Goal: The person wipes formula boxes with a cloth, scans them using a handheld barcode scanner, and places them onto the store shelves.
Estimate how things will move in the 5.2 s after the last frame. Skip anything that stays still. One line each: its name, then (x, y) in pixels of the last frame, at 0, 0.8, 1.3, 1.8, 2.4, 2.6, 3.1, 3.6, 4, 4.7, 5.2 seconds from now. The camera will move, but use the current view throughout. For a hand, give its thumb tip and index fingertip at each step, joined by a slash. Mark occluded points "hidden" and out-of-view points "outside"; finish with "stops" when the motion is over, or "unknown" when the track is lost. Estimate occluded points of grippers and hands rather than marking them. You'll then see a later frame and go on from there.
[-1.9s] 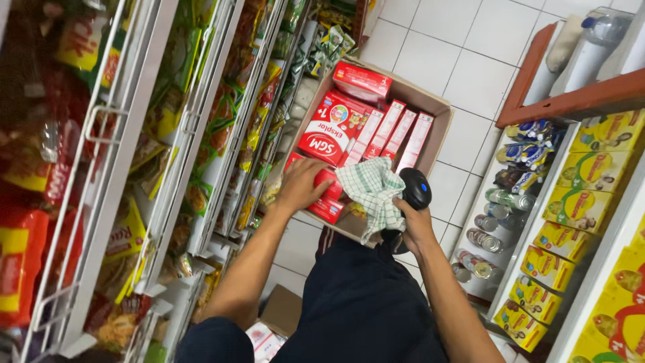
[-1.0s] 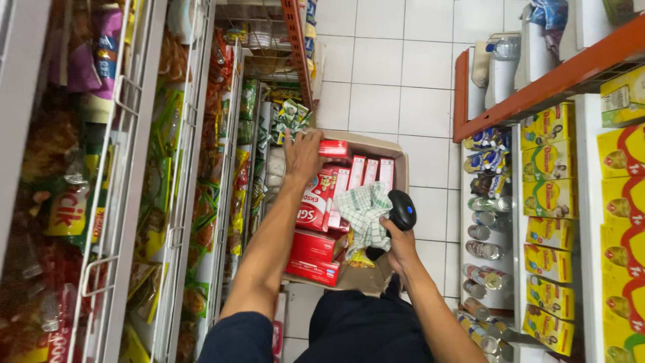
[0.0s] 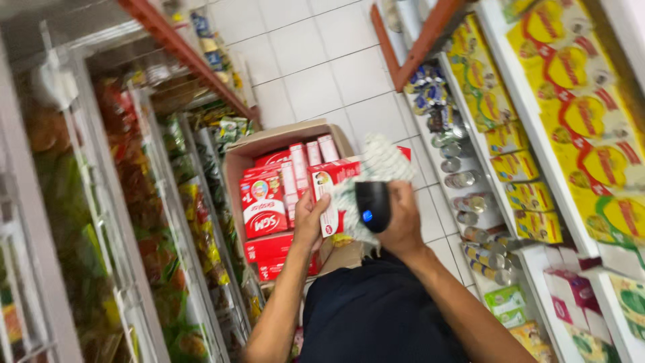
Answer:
black handheld barcode scanner: (372, 206) (533, 260) (592, 276) (479, 273) (516, 257) (469, 236) (384, 240) (354, 208) (388, 187) (433, 194) (410, 221)
white and green checked cloth: (375, 175) (505, 252) (550, 278) (537, 242) (479, 244) (426, 259) (363, 204) (335, 224) (332, 247) stops
larger red SGM Eksplor 1+ formula box: (345, 190) (639, 300) outside outside (624, 250) (508, 235) (352, 218) (280, 220) (316, 235) (371, 220) (417, 195)
left hand: (328, 199)/(328, 183) (444, 246)/(454, 225) (463, 244)/(474, 227) (454, 200)/(463, 201) (419, 198)/(444, 202) (390, 207)/(413, 210) (325, 220)/(345, 219) (294, 231)/(311, 232) (308, 237)/(337, 244) (360, 208)/(350, 178) (367, 177)/(371, 152)
right hand: (363, 210)/(376, 187) (503, 265)/(525, 257) (554, 279)/(577, 274) (473, 269)/(511, 256) (474, 254)/(496, 232) (441, 244)/(456, 224) (361, 242)/(376, 214) (339, 222)/(347, 212) (363, 203)/(370, 168) (401, 198)/(413, 185) (387, 233)/(388, 223)

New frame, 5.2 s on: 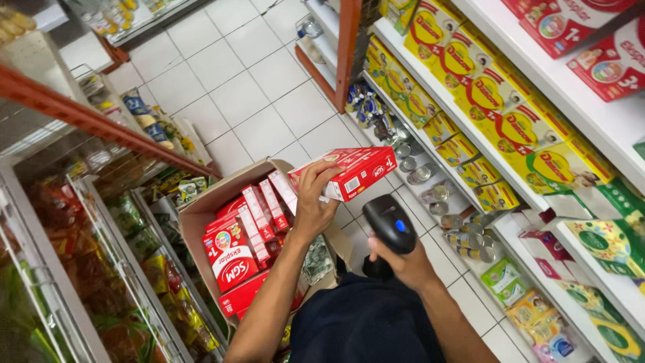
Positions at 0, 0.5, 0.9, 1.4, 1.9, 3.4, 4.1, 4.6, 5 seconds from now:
black handheld barcode scanner: (390, 225) (415, 238) (518, 239) (576, 291) outside outside outside outside outside
larger red SGM Eksplor 1+ formula box: (348, 172) (397, 185) (478, 235) outside outside hidden hidden hidden hidden
left hand: (342, 192)/(340, 168) (368, 197)/(371, 174) (404, 179)/(384, 148) (485, 202)/(471, 193) (510, 220)/(505, 198) (641, 177)/outside outside outside outside
right hand: (371, 240)/(371, 231) (394, 254)/(395, 243) (485, 242)/(490, 232) (551, 282)/(569, 274) (628, 307)/outside outside outside outside outside

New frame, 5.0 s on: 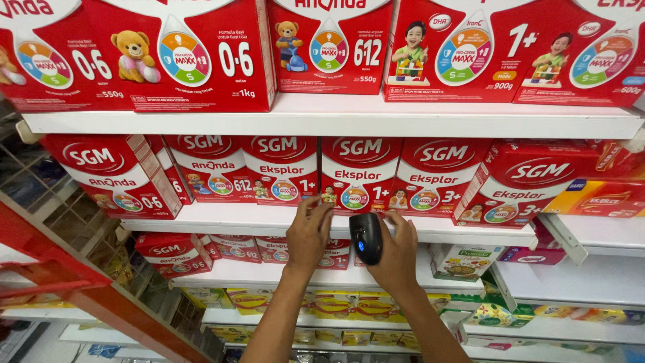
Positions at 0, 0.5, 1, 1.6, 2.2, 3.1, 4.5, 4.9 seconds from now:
black handheld barcode scanner: (366, 238) (355, 237) (359, 257) outside outside outside outside outside
larger red SGM Eksplor 1+ formula box: (359, 173) (346, 165) (346, 165) hidden hidden hidden hidden hidden
left hand: (333, 212)/(330, 202) (333, 217)/(330, 205) (313, 256)/(313, 246) outside outside outside outside outside
right hand: (359, 250)/(374, 212) (356, 261)/(363, 217) (345, 261)/(346, 227) outside outside outside outside outside

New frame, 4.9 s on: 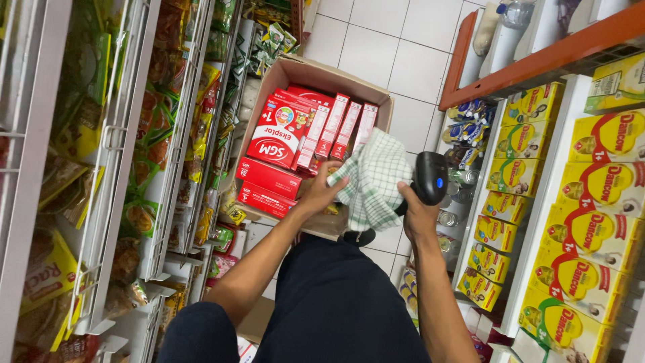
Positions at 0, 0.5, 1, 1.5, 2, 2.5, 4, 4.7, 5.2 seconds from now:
black handheld barcode scanner: (429, 178) (415, 154) (377, 174) (401, 172) (435, 174) (373, 171) (381, 170) (415, 198) (383, 198)
white and green checked cloth: (374, 182) (381, 192) (360, 189) (364, 194) (370, 187) (358, 191) (388, 207) (385, 227) (355, 235)
small red SGM Eksplor 1+ formula box: (333, 126) (333, 126) (333, 126) (333, 126) (333, 126) (335, 116) (362, 159) (348, 178) (351, 150)
left hand: (346, 182)/(339, 165) (352, 186)/(345, 166) (360, 181)/(349, 149) (364, 181)/(359, 171) (363, 172)/(361, 154) (336, 154)/(328, 134) (341, 191)/(349, 153) (308, 192)/(324, 150) (327, 156)/(351, 161)
right hand: (399, 188)/(411, 174) (405, 179)/(409, 168) (375, 186)/(377, 172) (386, 184)/(396, 173) (410, 180)/(417, 169) (358, 182)/(359, 170) (358, 182)/(366, 178) (383, 200)/(399, 182) (357, 208)/(365, 184)

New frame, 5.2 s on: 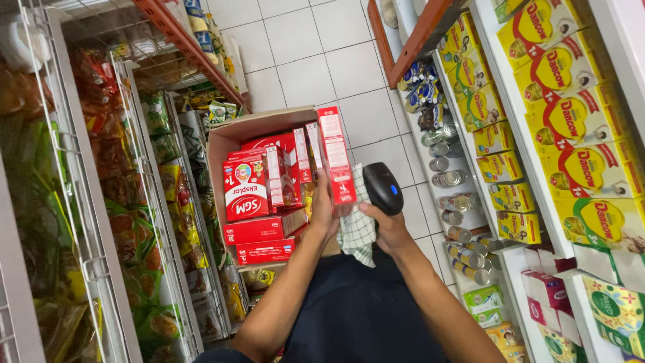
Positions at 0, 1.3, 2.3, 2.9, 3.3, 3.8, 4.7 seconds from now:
black handheld barcode scanner: (383, 189) (402, 170) (416, 174) (418, 216) (385, 238) (471, 219) (531, 279)
white and green checked cloth: (357, 224) (368, 182) (342, 228) stops
small red SGM Eksplor 1+ formula box: (336, 157) (296, 164) (348, 176) (398, 168) (401, 174) (472, 221) (636, 356)
left hand: (319, 172)/(343, 168) (291, 174)/(315, 175) (345, 195)/(336, 169) (354, 176)/(351, 155) (357, 173)/(353, 157) (376, 202)/(383, 188) (452, 226)/(454, 232)
right hand: (362, 207)/(362, 182) (380, 182)/(393, 174) (393, 186)/(397, 170) (394, 223)/(395, 216) (363, 254)/(363, 249) (445, 219)/(449, 206) (506, 282)/(508, 272)

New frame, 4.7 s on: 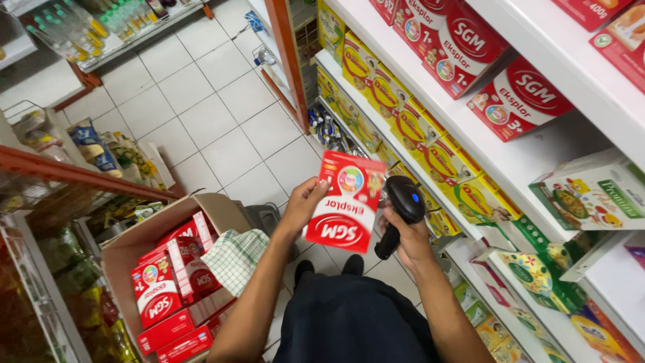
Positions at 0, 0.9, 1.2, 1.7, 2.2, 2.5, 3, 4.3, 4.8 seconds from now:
black handheld barcode scanner: (404, 201) (405, 151) (379, 142) (390, 113) (420, 102) (419, 92) (405, 88) (401, 92) (389, 90)
small red SGM Eksplor 1+ formula box: (346, 202) (341, 136) (312, 105) (347, 76) (379, 55) (380, 32) (384, 23) (419, 36) (415, 16)
left hand: (327, 185)/(335, 190) (266, 135)/(312, 124) (306, 117)/(302, 99) (321, 61)/(340, 62) (348, 73)/(361, 52) (351, 54)/(366, 33) (362, 39)/(368, 12) (388, 50)/(390, 38) (365, 42)/(367, 30)
right hand: (386, 212)/(388, 204) (381, 155)/(386, 141) (362, 141)/(367, 134) (366, 116)/(382, 106) (397, 102)/(410, 98) (394, 87)/(406, 83) (380, 84)/(394, 86) (381, 90)/(399, 93) (369, 85)/(393, 85)

